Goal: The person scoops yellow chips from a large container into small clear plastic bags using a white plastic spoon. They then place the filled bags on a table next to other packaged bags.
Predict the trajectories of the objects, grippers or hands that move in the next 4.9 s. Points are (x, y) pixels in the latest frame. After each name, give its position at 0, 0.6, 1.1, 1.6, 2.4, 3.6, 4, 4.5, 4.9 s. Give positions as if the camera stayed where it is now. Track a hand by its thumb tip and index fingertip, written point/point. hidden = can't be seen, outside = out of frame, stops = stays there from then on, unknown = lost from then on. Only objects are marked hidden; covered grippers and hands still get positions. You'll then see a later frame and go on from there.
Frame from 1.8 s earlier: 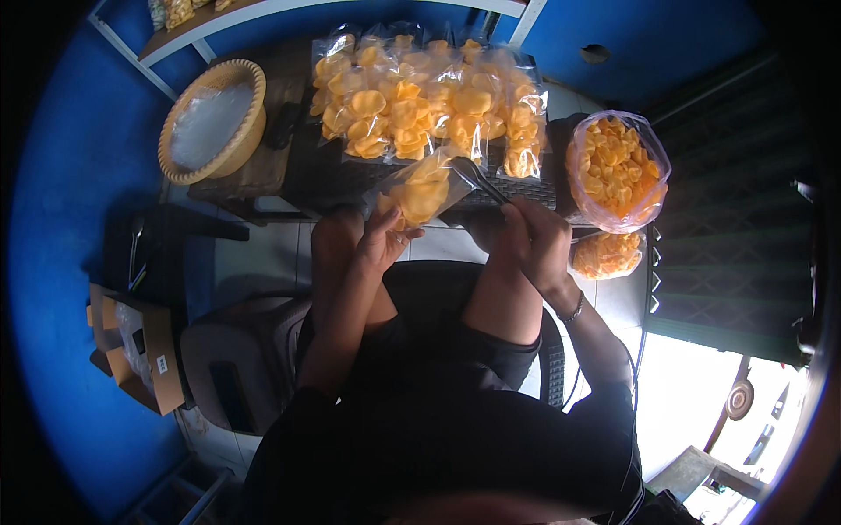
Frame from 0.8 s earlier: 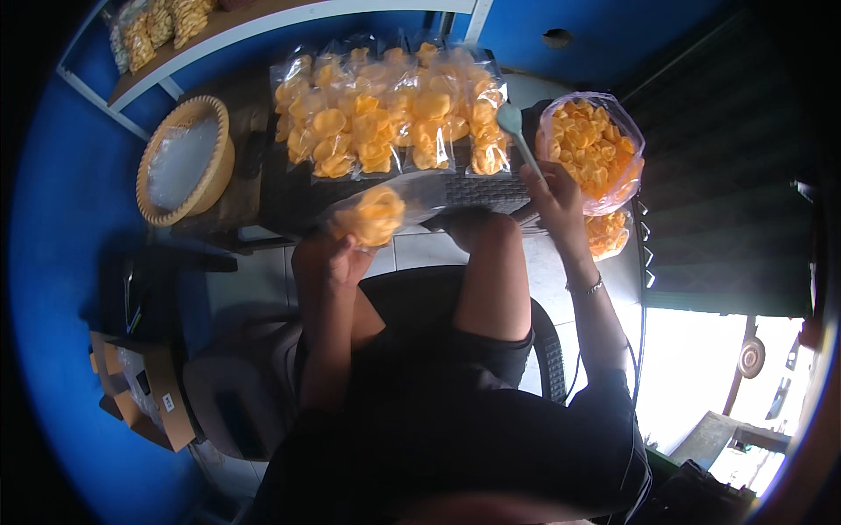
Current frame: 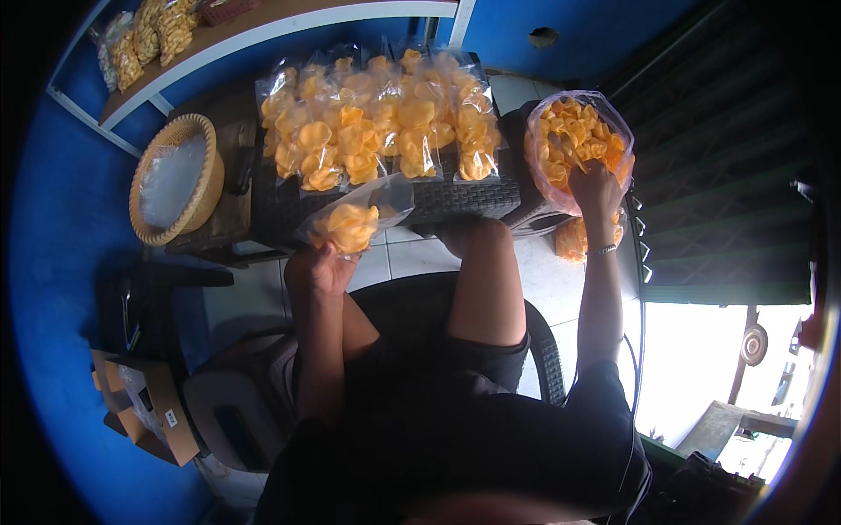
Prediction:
metal serving tongs: (578, 161) (579, 154) (513, 184) (468, 216) (454, 196) (485, 187) (499, 183) (493, 182) (500, 176)
small clear plastic bag: (357, 219) (360, 217) (369, 223) (378, 225) (379, 230) (274, 181) (280, 158) stops
left hand: (322, 248)/(329, 212) (328, 245)/(333, 211) (344, 243)/(342, 211) (350, 239)/(356, 208) (368, 242)/(368, 210) (286, 188)/(268, 170) (288, 154)/(273, 151) (286, 173)/(247, 171) (316, 206)/(281, 201)
right hand: (580, 169)/(587, 173) (584, 164)/(585, 168) (543, 200)/(534, 201) (498, 229)/(497, 215) (418, 227)/(427, 217) (466, 192)/(465, 217) (474, 193)/(475, 203) (472, 187)/(468, 195) (476, 185)/(479, 179)

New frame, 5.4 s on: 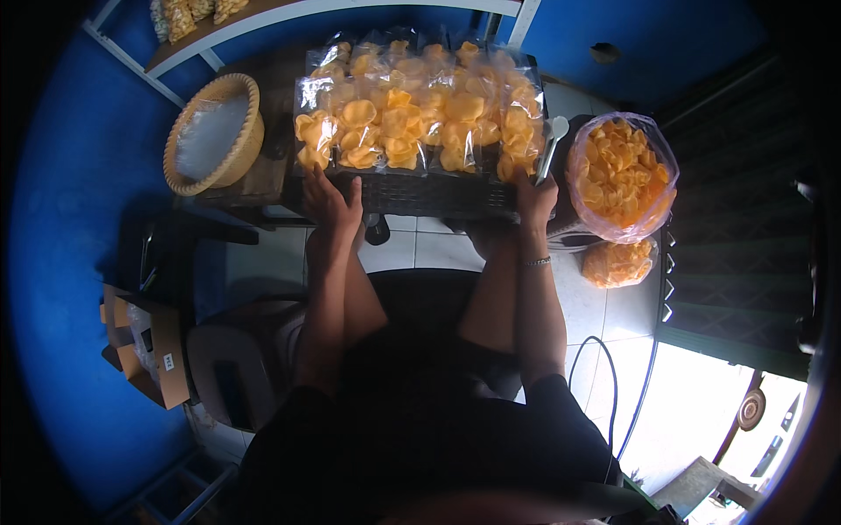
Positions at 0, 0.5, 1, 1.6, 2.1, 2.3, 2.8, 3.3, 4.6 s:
metal serving tongs: (548, 156) (551, 163) (556, 166) (564, 172) (564, 172) (561, 174) (563, 173) (532, 199) (485, 210)
small clear plastic bag: hidden hidden hidden hidden hidden hidden (226, 122) (339, 153) (432, 245)
left hand: (358, 181)/(314, 163) (356, 180)/(312, 166) (355, 182)/(314, 170) (359, 184)/(317, 169) (250, 131)/(224, 122) (265, 133)/(234, 132) (234, 122)/(235, 120) (338, 158)/(337, 153) (430, 246)/(436, 246)
right hand: (520, 168)/(533, 166) (525, 168)/(538, 169) (530, 172)/(536, 176) (537, 177)/(541, 179) (540, 175)/(543, 178) (540, 176)/(543, 179) (538, 177)/(541, 181) (505, 199)/(495, 216) (456, 232)/(453, 226)

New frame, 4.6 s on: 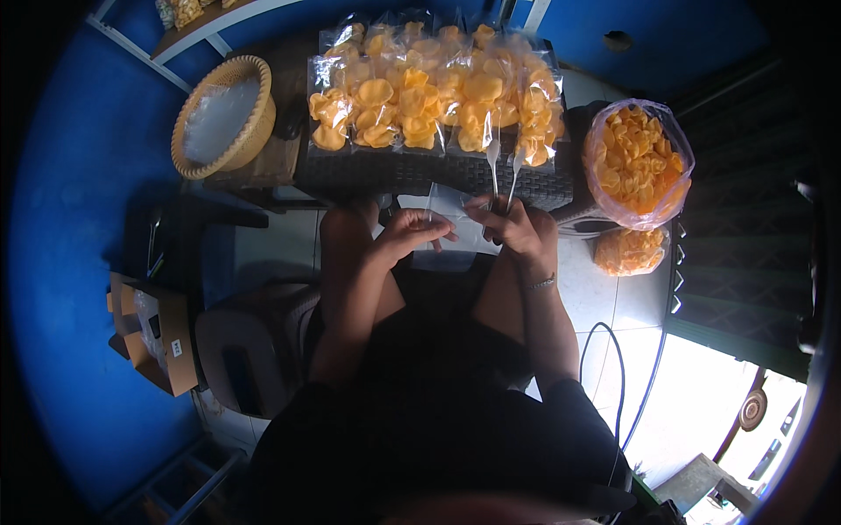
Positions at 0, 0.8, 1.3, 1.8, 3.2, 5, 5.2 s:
metal serving tongs: (503, 192) (497, 189) (490, 199) (502, 200) (490, 208) (476, 217) (496, 211)
small clear plastic bag: (449, 226) (447, 216) (450, 220) (447, 211) (452, 214) (460, 215) (472, 211)
left hand: (447, 227)/(453, 228) (448, 230)/(440, 214) (448, 222)/(447, 218) (446, 222)/(439, 214) (447, 223)/(444, 204) (457, 258)/(460, 216) (457, 258)/(462, 228)
right hand: (474, 213)/(471, 207) (465, 215)/(471, 207) (460, 217)/(464, 216) (497, 210)/(505, 193) (514, 215)/(516, 188) (486, 219)/(490, 195) (509, 206)/(515, 182)

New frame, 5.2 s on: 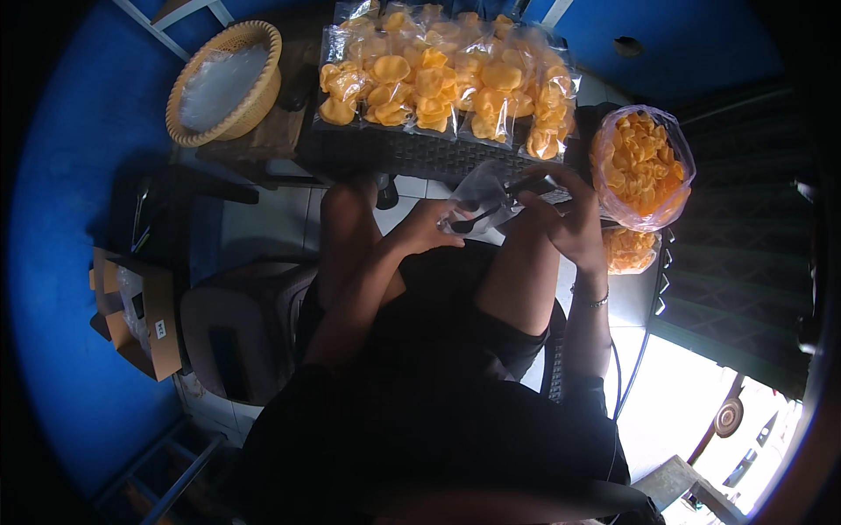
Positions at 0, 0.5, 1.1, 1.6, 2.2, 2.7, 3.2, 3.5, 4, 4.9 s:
metal serving tongs: (513, 199) (664, 158) (664, 216) (648, 202) (644, 197) (633, 187) (630, 195) (629, 194) (657, 200) (579, 166)
small clear plastic bag: (478, 198) (472, 184) (462, 183) (472, 189) (442, 173) (425, 162) (432, 166) (427, 165) (432, 163) (476, 188)
left hand: (460, 245)/(466, 214) (456, 222)/(456, 205) (460, 216)/(451, 200) (462, 217)/(450, 203) (456, 215)/(444, 193) (450, 206)/(441, 189) (443, 197)/(432, 187) (443, 196)/(432, 187) (446, 199)/(435, 188) (466, 233)/(463, 210)
right hand: (525, 196)/(534, 173) (693, 188)/(692, 180) (673, 220)/(686, 233) (664, 212)/(659, 214) (664, 199)/(657, 206) (649, 187)/(646, 192) (645, 190)/(638, 200) (644, 192)/(638, 197) (674, 208)/(666, 207) (614, 169)/(588, 172)

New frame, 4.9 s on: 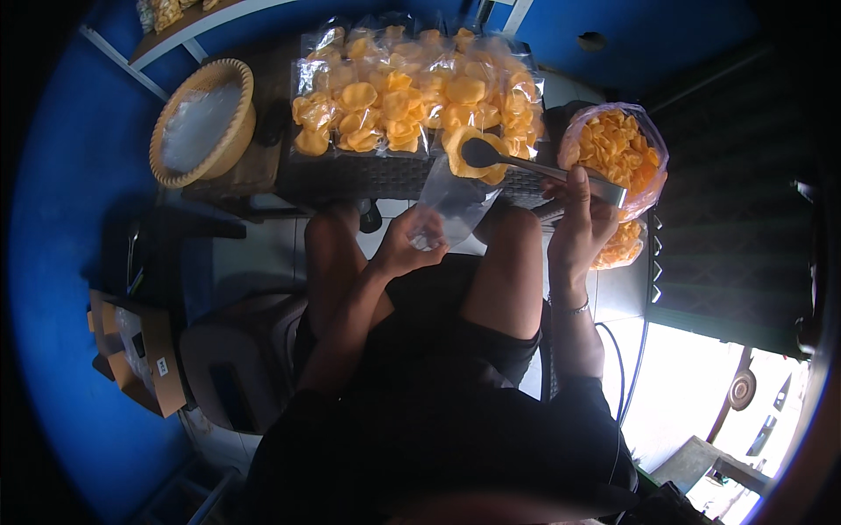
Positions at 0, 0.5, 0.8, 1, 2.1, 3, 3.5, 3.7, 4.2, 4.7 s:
metal serving tongs: (545, 171) (557, 171) (547, 177) (536, 181) (500, 199) (490, 208) (487, 206) (464, 217) (475, 216) (511, 202)
small clear plastic bag: (451, 203) (452, 200) (449, 199) (447, 203) (450, 209) (451, 221) (452, 224) (442, 229) (448, 232) (459, 220)
right hand: (579, 169)/(555, 175) (588, 174)/(569, 177) (571, 179)/(565, 177) (558, 182)/(558, 178) (504, 197)/(515, 182) (492, 205)/(495, 190) (487, 207)/(491, 196) (466, 223)/(472, 209) (473, 219)/(475, 207) (519, 200)/(524, 183)

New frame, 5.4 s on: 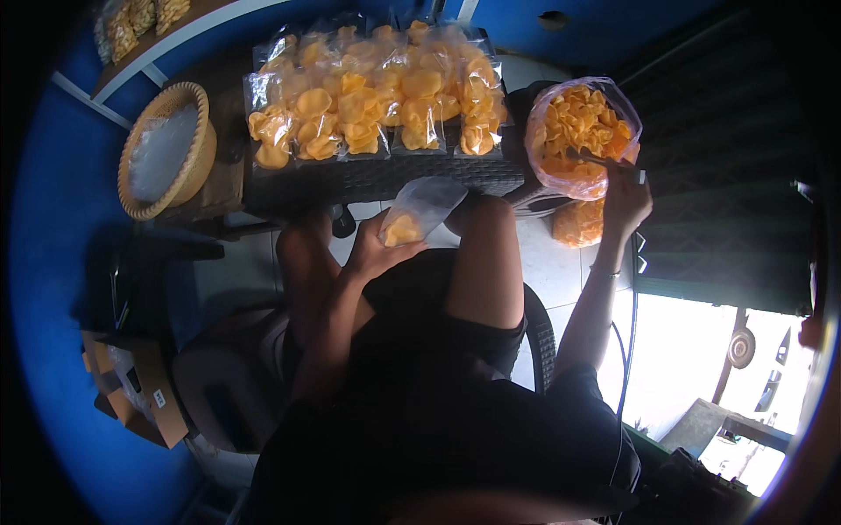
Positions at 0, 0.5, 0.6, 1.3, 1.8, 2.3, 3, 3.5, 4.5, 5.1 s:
metal serving tongs: (607, 163) (590, 171) (586, 169) (615, 161) (545, 164) (516, 175) (515, 165) (614, 165) (592, 176) (601, 172)
small clear plastic bag: (419, 213) (420, 213) (419, 212) (419, 208) (421, 214) (420, 220) (419, 212) (419, 210) (371, 202) (370, 198)
left hand: (423, 247)/(416, 223) (423, 245)/(415, 225) (422, 245)/(415, 224) (422, 244)/(414, 223) (425, 251)/(417, 225) (426, 260)/(419, 231) (424, 251)/(418, 219) (423, 246)/(417, 218) (376, 221)/(384, 193) (381, 218)/(384, 187)
right hand: (611, 162)/(620, 161) (585, 166)/(597, 171) (582, 162)/(592, 170) (629, 157)/(628, 161) (580, 158)/(575, 153) (535, 168)/(541, 155) (525, 161)/(528, 152) (626, 158)/(636, 163) (592, 172)/(601, 165) (606, 170)/(613, 171)

